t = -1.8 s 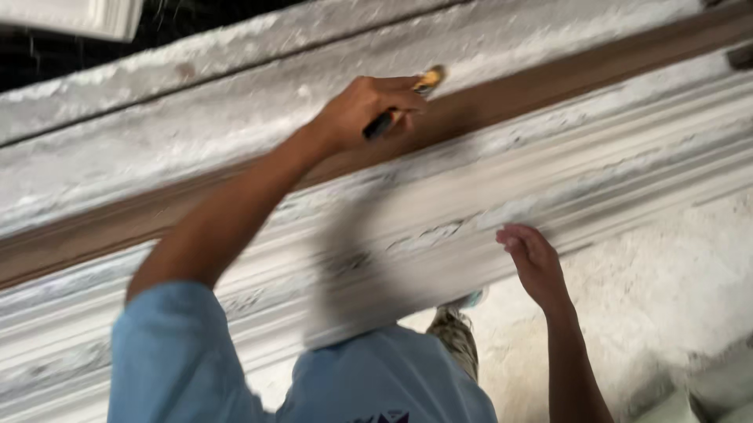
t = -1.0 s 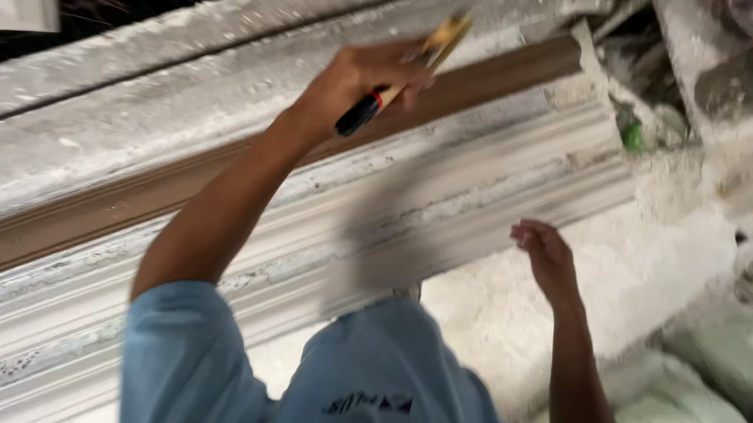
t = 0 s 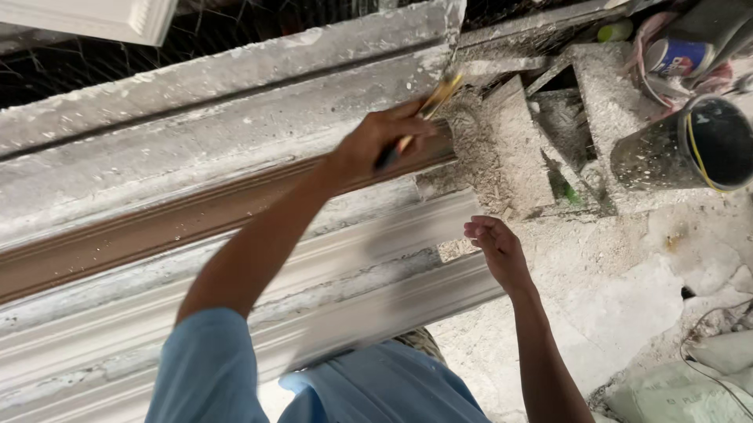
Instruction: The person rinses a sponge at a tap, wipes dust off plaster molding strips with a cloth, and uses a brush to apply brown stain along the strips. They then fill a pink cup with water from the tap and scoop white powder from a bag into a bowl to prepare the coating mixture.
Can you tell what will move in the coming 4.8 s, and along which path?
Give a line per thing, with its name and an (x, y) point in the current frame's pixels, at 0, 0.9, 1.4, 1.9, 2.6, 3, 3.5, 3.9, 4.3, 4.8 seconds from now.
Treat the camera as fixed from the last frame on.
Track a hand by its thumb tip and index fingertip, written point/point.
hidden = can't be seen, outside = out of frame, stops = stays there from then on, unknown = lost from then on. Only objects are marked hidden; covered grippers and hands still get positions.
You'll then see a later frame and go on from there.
paintbrush with black-tipped wooden handle: (420, 118) (382, 129) (468, 150) (385, 175) (205, 213) (103, 244) outside outside outside outside
left hand: (429, 142)/(442, 132) (409, 136)/(409, 131) (478, 161)/(477, 154) (388, 187)/(382, 173) (208, 224)/(201, 205) (104, 256)/(100, 249) outside outside outside outside
right hand: (479, 230)/(472, 221) (484, 222)/(475, 216) (494, 240)/(486, 232) (485, 244)/(477, 236) (343, 252)/(338, 244) (200, 297)/(199, 288) (56, 315)/(61, 306) outside outside outside

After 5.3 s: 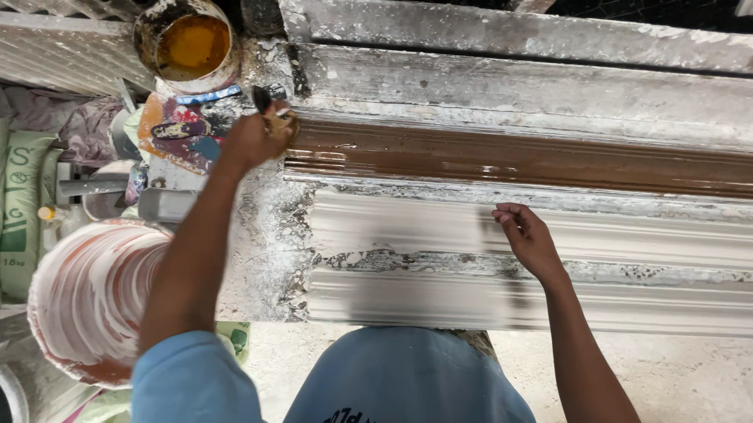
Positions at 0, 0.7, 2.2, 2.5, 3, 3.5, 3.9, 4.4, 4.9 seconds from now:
paintbrush with black-tipped wooden handle: (274, 118) (485, 135) outside outside outside outside outside outside (708, 133)
left hand: (296, 130)/(281, 132) (505, 139)/(497, 122) outside outside outside outside outside outside (710, 145)/(706, 126)
right hand: (503, 216)/(498, 208) (598, 269)/(592, 259) outside outside outside outside outside outside outside

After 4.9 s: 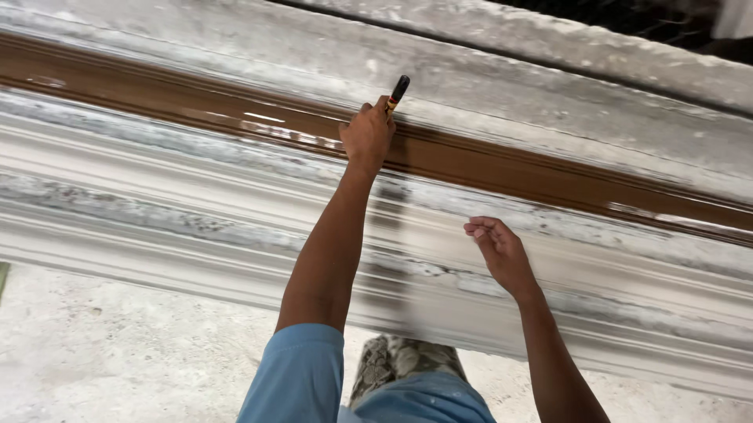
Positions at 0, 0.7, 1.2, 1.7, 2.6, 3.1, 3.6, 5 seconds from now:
paintbrush with black-tipped wooden handle: (391, 106) (205, 63) (48, 32) outside (86, 47) (254, 77) (404, 112) outside
left hand: (394, 119)/(389, 98) (210, 77)/(201, 60) (52, 48)/(42, 23) outside (90, 49)/(94, 34) (265, 82)/(261, 62) (413, 118)/(411, 98) outside
right hand: (478, 232)/(471, 224) (304, 169)/(303, 161) (178, 151)/(183, 144) (152, 151)/(163, 150) (238, 214)/(250, 209) (362, 303)/(367, 291) (450, 335)/(454, 323) (743, 356)/(737, 343)

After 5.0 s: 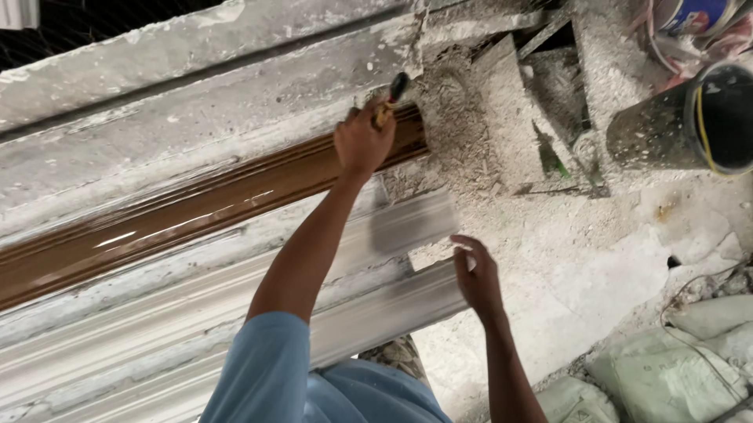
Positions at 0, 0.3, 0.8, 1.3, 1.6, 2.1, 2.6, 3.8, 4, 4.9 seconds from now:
paintbrush with black-tipped wooden handle: (385, 110) (435, 93) (281, 170) (25, 255) outside outside outside outside outside outside
left hand: (392, 105)/(383, 85) (454, 86)/(449, 71) (295, 164)/(279, 150) (44, 244)/(28, 239) outside outside outside outside outside outside
right hand: (458, 250)/(454, 237) (425, 259)/(421, 248) (381, 251)/(376, 242) (220, 285)/(220, 276) (119, 308)/(119, 299) outside outside outside outside outside

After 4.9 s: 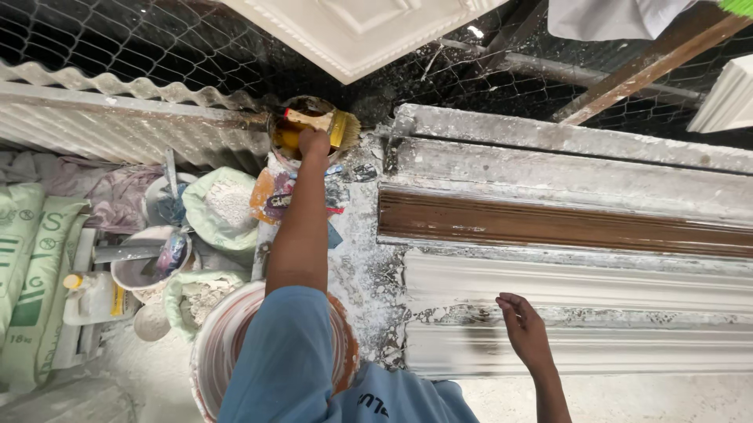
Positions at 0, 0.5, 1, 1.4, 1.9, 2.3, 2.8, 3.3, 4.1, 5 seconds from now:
orange bucket with white plaster residue: (271, 352) (271, 352) (271, 352) (286, 337) (370, 391) outside outside outside outside outside
left hand: (324, 113)/(323, 112) (227, 148)/(230, 139) (180, 270)/(185, 265) (221, 313)/(226, 318) (292, 316)/(284, 330) (515, 420)/(491, 419) outside outside outside outside
right hand: (504, 304)/(501, 295) (444, 275)/(437, 266) (385, 306)/(374, 294) (374, 297)/(362, 298) (453, 355)/(434, 359) outside outside outside outside outside

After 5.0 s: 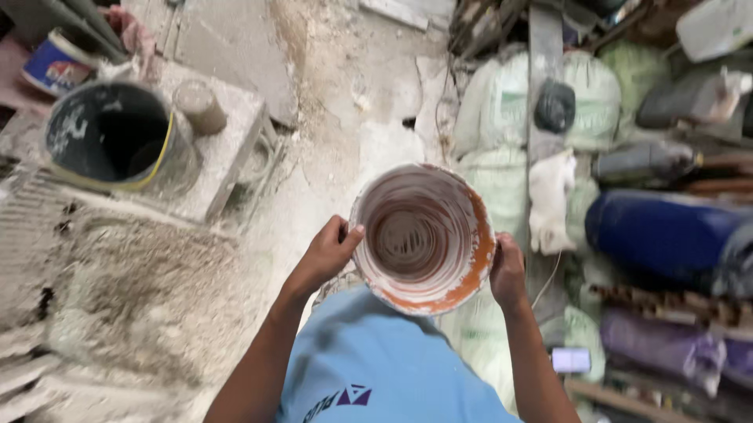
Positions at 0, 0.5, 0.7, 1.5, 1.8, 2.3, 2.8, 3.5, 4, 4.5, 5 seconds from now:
orange bucket with white plaster residue: (420, 240) (462, 73) (463, 25) outside outside outside outside outside (313, 32) outside outside
left hand: (360, 228)/(349, 239) (413, 39)/(399, 55) outside/(401, 10) outside outside outside outside (338, 4)/(343, 13) (323, 34)/(336, 55) unknown
right hand: (506, 235)/(489, 237) (538, 81)/(522, 87) (535, 29)/(519, 35) outside outside outside outside outside outside/(286, 16) outside outside

